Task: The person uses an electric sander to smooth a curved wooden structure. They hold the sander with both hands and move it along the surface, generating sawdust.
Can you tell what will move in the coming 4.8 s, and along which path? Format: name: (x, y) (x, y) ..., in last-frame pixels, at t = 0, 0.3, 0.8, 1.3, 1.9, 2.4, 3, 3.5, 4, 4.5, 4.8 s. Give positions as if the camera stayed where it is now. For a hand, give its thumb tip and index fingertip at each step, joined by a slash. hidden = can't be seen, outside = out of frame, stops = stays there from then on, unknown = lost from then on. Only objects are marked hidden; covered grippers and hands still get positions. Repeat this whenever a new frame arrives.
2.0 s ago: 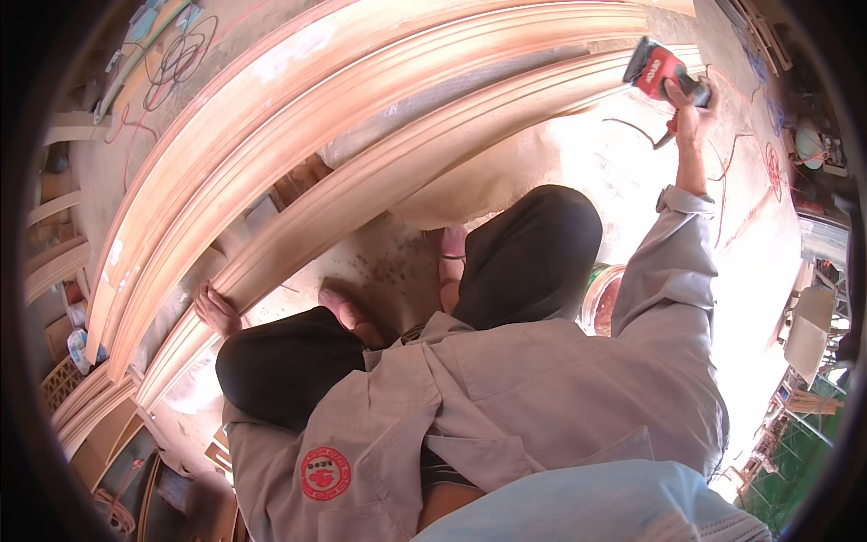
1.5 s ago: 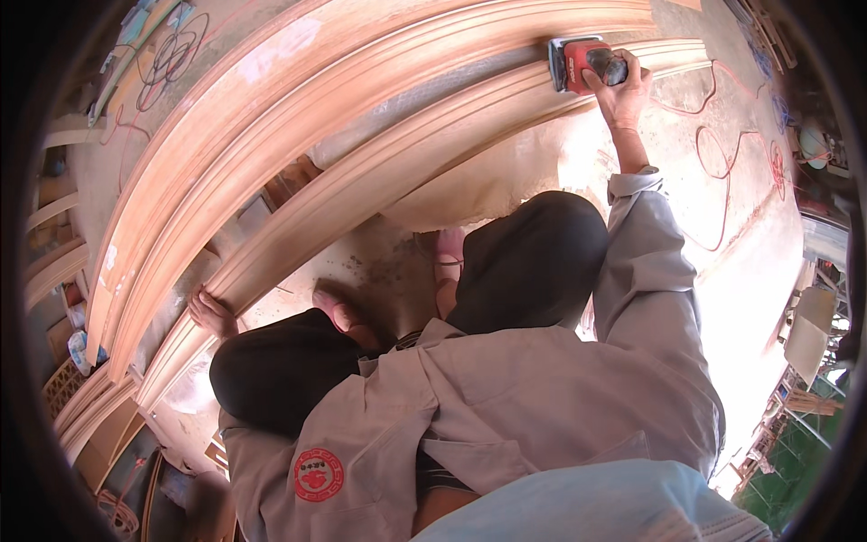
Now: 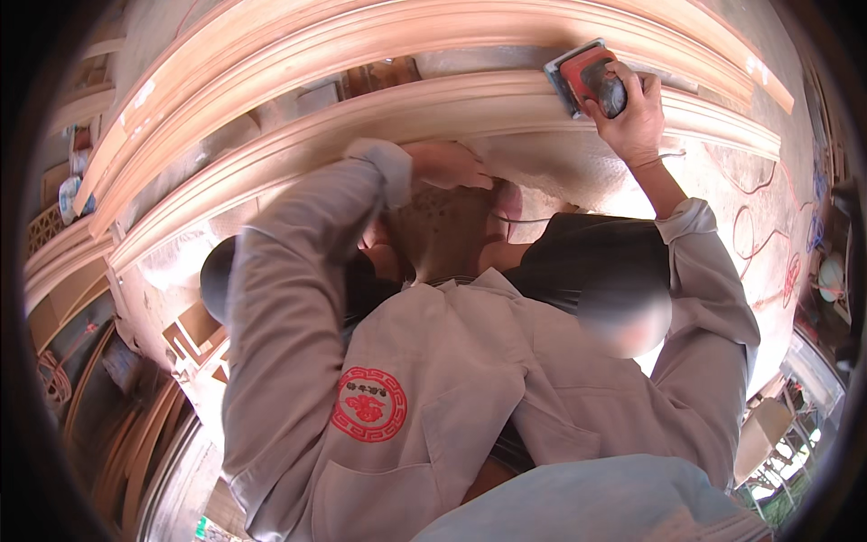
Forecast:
red and black electric sander: (587, 80) (521, 77) (468, 133) (328, 175) (405, 153) (584, 128) (481, 89) (297, 127) (472, 81) (514, 83) (357, 114)
long grooved wooden moulding: (427, 108) (427, 108) (385, 108) (369, 107) (373, 105) (395, 106) (391, 120) (379, 114) (396, 115) (392, 120) (377, 117)
left hand: (468, 181)/(484, 183) (293, 157)/(309, 134) (275, 184)/(246, 132) (283, 179)/(251, 132) (274, 183)/(249, 133) (318, 166)/(293, 111) (247, 147)/(244, 139) stops
right hand: (590, 101)/(606, 65) (532, 102)/(525, 63) (511, 149)/(461, 138) (358, 178)/(315, 185) (436, 159)/(390, 141) (605, 140)/(577, 89) (506, 87)/(455, 58) (299, 127)/(265, 112) (502, 83)/(458, 48) (539, 94)/(507, 60) (380, 116)/(340, 108)

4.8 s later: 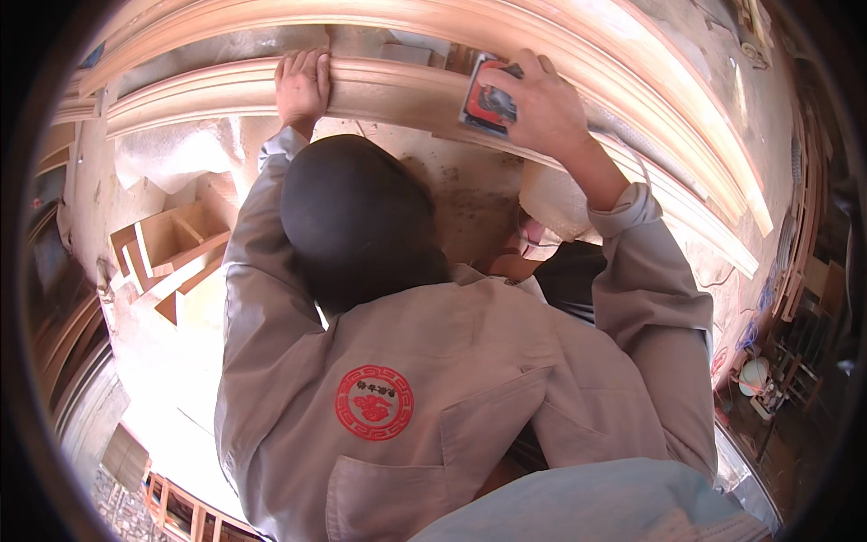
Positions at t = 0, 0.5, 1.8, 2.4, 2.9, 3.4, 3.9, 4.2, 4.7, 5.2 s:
red and black electric sander: (493, 96) (493, 97) (569, 108) (448, 67) (461, 69) (501, 97) (404, 63) (484, 88) (631, 158) (570, 124)
long grooved wooden moulding: (431, 98) (427, 95) (440, 99) (409, 89) (418, 89) (419, 94) (456, 103) (434, 93) (461, 105) (449, 103)
right hand: (510, 110)/(484, 82) (515, 113)/(483, 79) (582, 136)/(561, 112) (461, 90)/(427, 69) (486, 97)/(447, 71) (504, 128)/(480, 109) (397, 99)/(362, 87) (487, 124)/(456, 103) (637, 192)/(629, 167) (574, 154)/(555, 139)

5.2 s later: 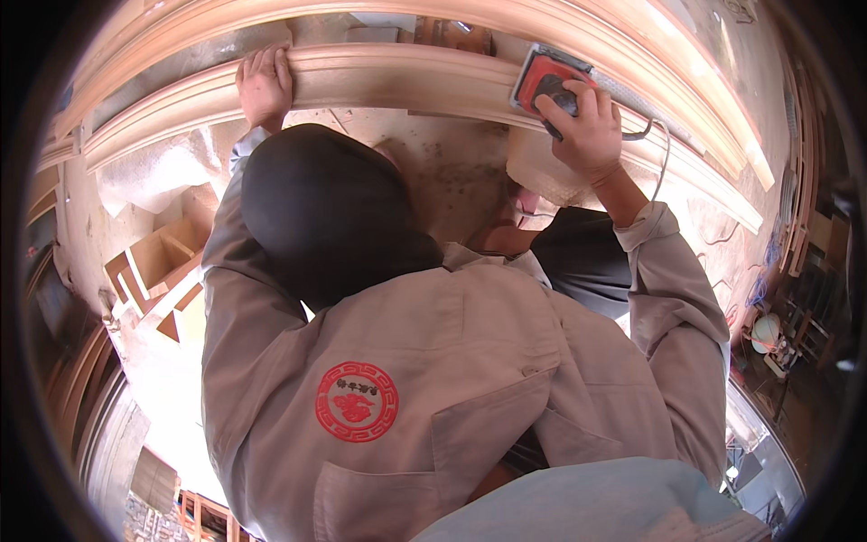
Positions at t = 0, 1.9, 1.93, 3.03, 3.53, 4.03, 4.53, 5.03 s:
red and black electric sander: (551, 85) (282, 117) (284, 116) (555, 137) (393, 110) (483, 122) (673, 202) (640, 130)
long grooved wooden moulding: (423, 79) (380, 85) (381, 85) (422, 79) (354, 73) (411, 71) (508, 89) (508, 96)
left hand: (282, 53)/(284, 46) (230, 60)/(237, 50) (230, 61)/(237, 51) (264, 56)/(267, 48) (265, 55)/(267, 47) (256, 62)/(261, 47) (284, 105)/(297, 41) (447, 97)/(466, 34)
right hand: (559, 117)/(537, 103) (278, 107)/(261, 79) (284, 108)/(266, 79) (580, 148)/(559, 115) (404, 115)/(377, 79) (492, 125)/(462, 93) (675, 206)/(679, 174) (646, 153)/(647, 120)

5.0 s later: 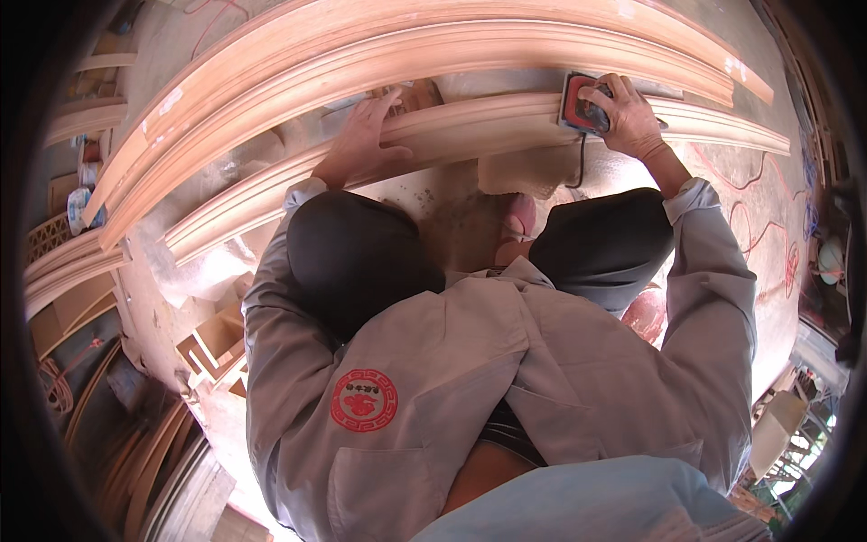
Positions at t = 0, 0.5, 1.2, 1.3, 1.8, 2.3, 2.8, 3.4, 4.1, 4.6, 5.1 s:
red and black electric sander: (585, 103) (445, 118) (321, 152) (357, 137) (279, 178) (228, 198) (320, 139) (410, 113) (230, 194) (255, 171) (285, 153)
long grooved wooden moulding: (454, 130) (410, 144) (431, 134) (431, 134) (431, 134) (437, 137) (447, 133) (461, 130) (431, 140) (429, 139) (438, 135)
left hand: (403, 152)/(395, 95) (333, 140)/(320, 126) (334, 170)/(309, 125) (356, 159)/(343, 114) (290, 150)/(248, 156) (224, 210)/(211, 174) (311, 150)/(319, 106) (395, 118)/(420, 80) (227, 214)/(215, 187) (250, 198)/(248, 169) (277, 180)/(287, 150)
right hand: (604, 123)/(584, 90) (471, 136)/(429, 121) (338, 170)/(308, 128) (367, 163)/(344, 106) (288, 221)/(275, 153) (501, 89)/(508, 85) (490, 86)/(500, 87) (497, 83)/(502, 82) (511, 83)/(519, 84) (508, 84)/(514, 83) (504, 85)/(510, 84)

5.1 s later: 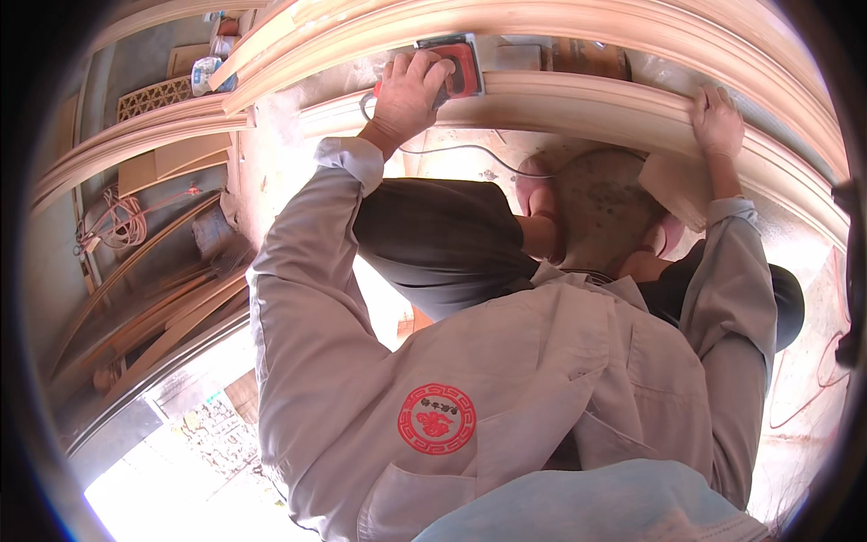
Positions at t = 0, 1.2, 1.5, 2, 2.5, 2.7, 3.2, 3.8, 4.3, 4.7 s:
red and black electric sander: (450, 69) (581, 42) (457, 22) (330, 121) (410, 88) (360, 89) (369, 84) (339, 89) (333, 93) (375, 79)
long grooved wooden moulding: (616, 110) (665, 120) (611, 111) (575, 105) (599, 103) (588, 94) (584, 100) (600, 106) (595, 102) (615, 103)
left hand: (433, 94)/(453, 67) (559, 66)/(592, 52) (439, 45)/outside (333, 124)/(301, 106) (412, 93)/(381, 64) (353, 91)/(330, 71) (372, 77)/(361, 58) (333, 91)/(308, 74) (336, 95)/(302, 96) (384, 84)/(340, 81)
right hand: (696, 89)/(701, 91) (722, 83)/(720, 80) (721, 87)/(722, 86) (586, 139)/(568, 75) (672, 145)/(664, 86) (667, 145)/(663, 87) (664, 144)/(656, 83) (670, 147)/(662, 89) (675, 146)/(660, 86) (666, 137)/(655, 81)

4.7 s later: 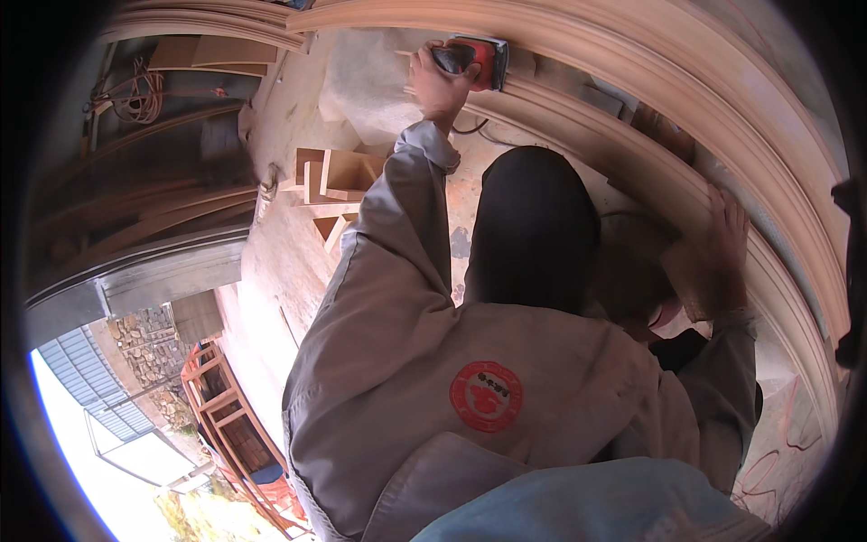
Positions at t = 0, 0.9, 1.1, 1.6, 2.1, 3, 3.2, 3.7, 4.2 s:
red and black electric sander: (473, 62) (479, 64) (455, 58) (392, 69) (438, 68) (460, 71) (440, 66) (408, 61) (464, 71)
left hand: (479, 70)/(439, 47) (485, 69)/(443, 44) (461, 62)/(420, 41) (396, 65)/(365, 58) (440, 72)/(402, 56) (467, 79)/(425, 57) (447, 73)/(406, 54) (411, 64)/(374, 49) (470, 82)/(428, 56)

